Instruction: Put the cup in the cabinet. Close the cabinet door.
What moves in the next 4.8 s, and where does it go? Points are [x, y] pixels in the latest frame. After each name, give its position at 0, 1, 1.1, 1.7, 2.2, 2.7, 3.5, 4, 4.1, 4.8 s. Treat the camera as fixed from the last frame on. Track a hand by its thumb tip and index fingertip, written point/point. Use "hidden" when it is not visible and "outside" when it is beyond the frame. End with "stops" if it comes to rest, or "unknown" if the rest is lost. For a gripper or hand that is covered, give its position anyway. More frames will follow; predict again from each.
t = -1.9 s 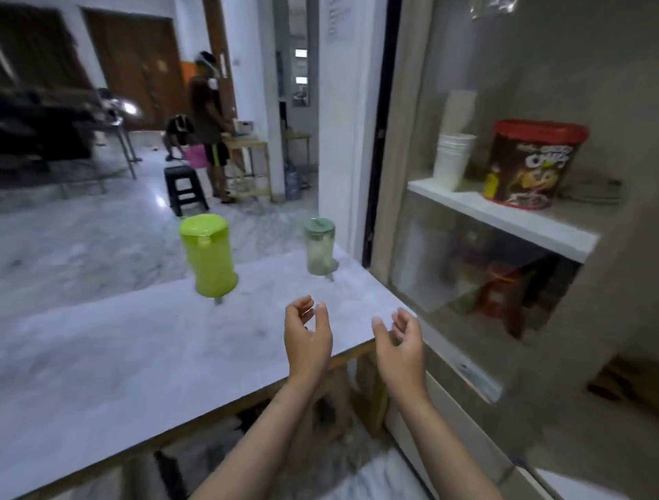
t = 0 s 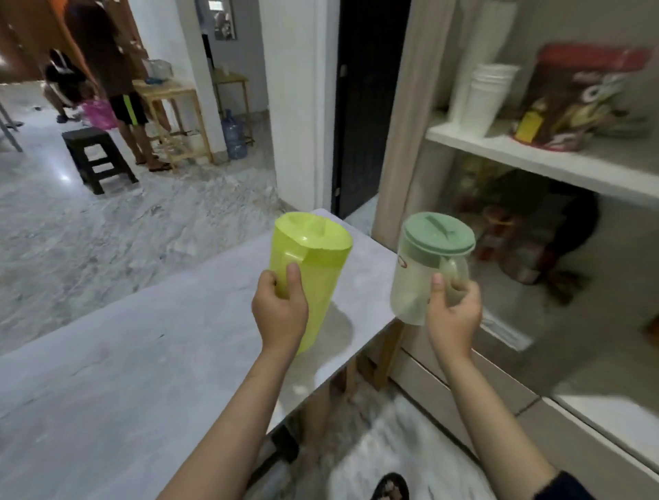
lime green plastic pitcher: [308, 276] outside outside outside outside stops
translucent jug with green lid: [429, 268] hidden outside outside outside stops
left hand: [291, 264]/[285, 294] outside outside outside outside outside unknown

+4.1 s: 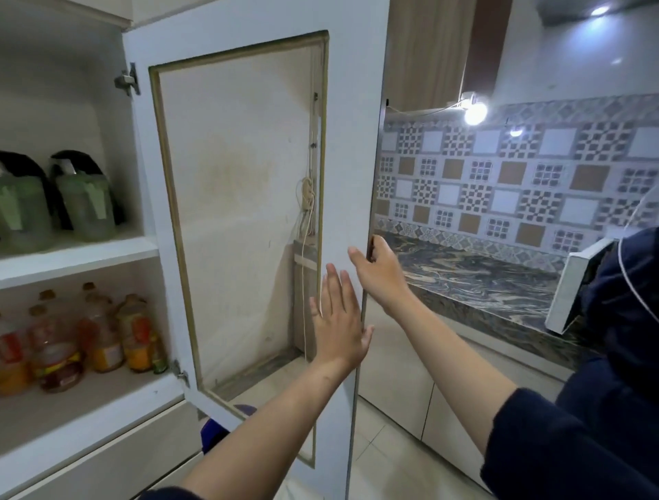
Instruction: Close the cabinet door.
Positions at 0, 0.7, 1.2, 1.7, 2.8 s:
wood-framed glass cabinet door: [249, 239] [172, 277] [66, 237] [69, 238] [79, 237]
left hand: [376, 328]/[337, 270] [123, 480]/[67, 375] outside outside outside
right hand: [351, 245]/[354, 250] [16, 354]/[90, 250] outside outside outside

